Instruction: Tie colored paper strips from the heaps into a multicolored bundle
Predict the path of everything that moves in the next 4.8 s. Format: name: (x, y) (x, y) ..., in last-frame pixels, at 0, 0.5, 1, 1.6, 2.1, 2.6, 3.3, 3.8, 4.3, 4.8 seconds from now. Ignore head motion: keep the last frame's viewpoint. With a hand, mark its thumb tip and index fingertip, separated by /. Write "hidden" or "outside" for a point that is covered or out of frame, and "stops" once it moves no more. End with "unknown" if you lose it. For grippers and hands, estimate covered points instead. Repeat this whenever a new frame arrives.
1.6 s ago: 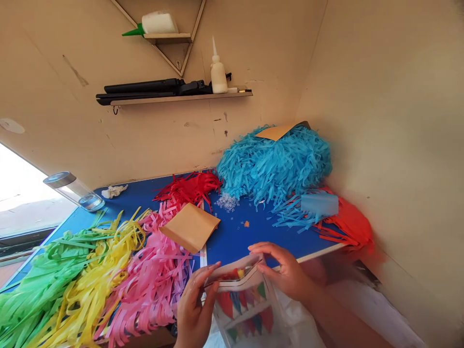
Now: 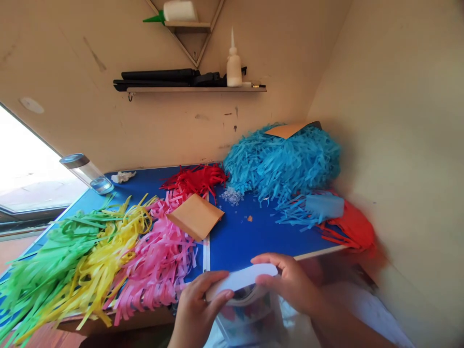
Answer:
clear packet of colored tassels with printed card: (246, 304) (248, 313) (224, 323) (254, 303) (267, 286) (270, 289) (252, 285) (234, 264) stops
creased brown cardboard sheet: (196, 217) (196, 217) (196, 217) (196, 217) (196, 217) (196, 217) (196, 217) (194, 218) (187, 201) (265, 320)
left hand: (231, 289)/(227, 277) (235, 295)/(231, 282) (230, 304)/(215, 274) (271, 338)/(243, 280) (264, 283)/(260, 263) (268, 286)/(275, 265) (236, 257)/(239, 246) (209, 254)/(210, 243) (165, 247)/(163, 237) (222, 282)/(224, 276)
right hand: (254, 277)/(251, 261) (248, 290)/(244, 286) (236, 298)/(229, 294) (249, 292)/(249, 283) (261, 294)/(263, 297) (262, 299)/(256, 287) (267, 246)/(262, 238) (200, 214)/(204, 203) (200, 186)/(199, 187) (298, 279)/(287, 259)

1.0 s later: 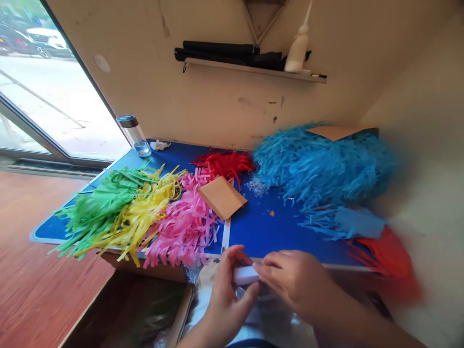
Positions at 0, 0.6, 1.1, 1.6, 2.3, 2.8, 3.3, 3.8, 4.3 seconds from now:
clear packet of colored tassels with printed card: (255, 295) (287, 288) (296, 277) (299, 281) (280, 271) (264, 248) stops
creased brown cardboard sheet: (223, 197) (223, 197) (223, 197) (223, 197) (223, 197) (220, 196) (230, 176) (295, 306) (289, 302)
left hand: (257, 280)/(244, 250) (299, 324)/(268, 264) (294, 273)/(287, 254) (297, 277)/(306, 261) (263, 241)/(265, 233) (236, 232)/(237, 222) (205, 213)/(202, 204) (253, 259)/(250, 254) (252, 264)/(248, 263)
right hand: (261, 277)/(253, 271) (280, 276)/(278, 269) (289, 282)/(284, 285) (289, 286)/(277, 274) (296, 241)/(289, 232) (226, 193)/(231, 184) (242, 165)/(240, 166) (340, 282)/(324, 259) (324, 286)/(327, 261)

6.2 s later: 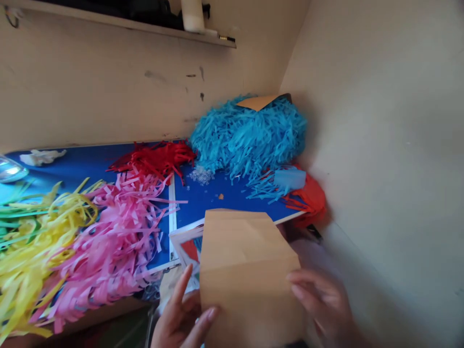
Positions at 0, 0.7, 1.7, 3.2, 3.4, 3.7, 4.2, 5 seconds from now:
creased brown cardboard sheet: (248, 276) (288, 290) (287, 286) (291, 300) (272, 285) (259, 299) (264, 306) (251, 298)
right hand: (291, 284)/(287, 281) (320, 299)/(311, 277) (322, 302)/(312, 282) (309, 278)/(299, 282) (290, 287)/(285, 267) (266, 298)/(273, 305) (291, 274)/(295, 281) (264, 287)/(266, 295)

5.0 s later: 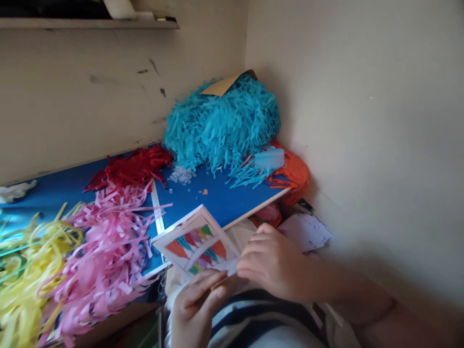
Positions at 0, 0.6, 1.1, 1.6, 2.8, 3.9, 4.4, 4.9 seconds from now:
clear packet of colored tassels with printed card: (198, 249) (198, 249) (198, 249) (205, 257) (210, 272) (185, 277) stops
creased brown cardboard sheet: (232, 281) (233, 288) (229, 269) (245, 186) (251, 182) stops
left hand: (223, 283)/(226, 275) (215, 274)/(225, 274) (208, 257)/(216, 253) (189, 233)/(186, 221) (187, 273)/(193, 260) (168, 287)/(177, 265) (168, 297)/(179, 272) (171, 300)/(180, 275)
right hand: (238, 271)/(242, 276) (228, 270)/(219, 271) (248, 242)/(235, 206) (237, 175)/(248, 141) (212, 264)/(226, 206) (191, 278)/(199, 269) (180, 276)/(189, 274) (182, 273)/(192, 272)

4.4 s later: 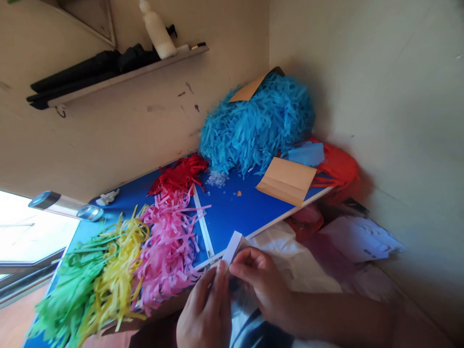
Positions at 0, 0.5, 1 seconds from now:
right hand: (229, 267)/(236, 267) (230, 265)/(238, 266) (234, 269)/(246, 259)

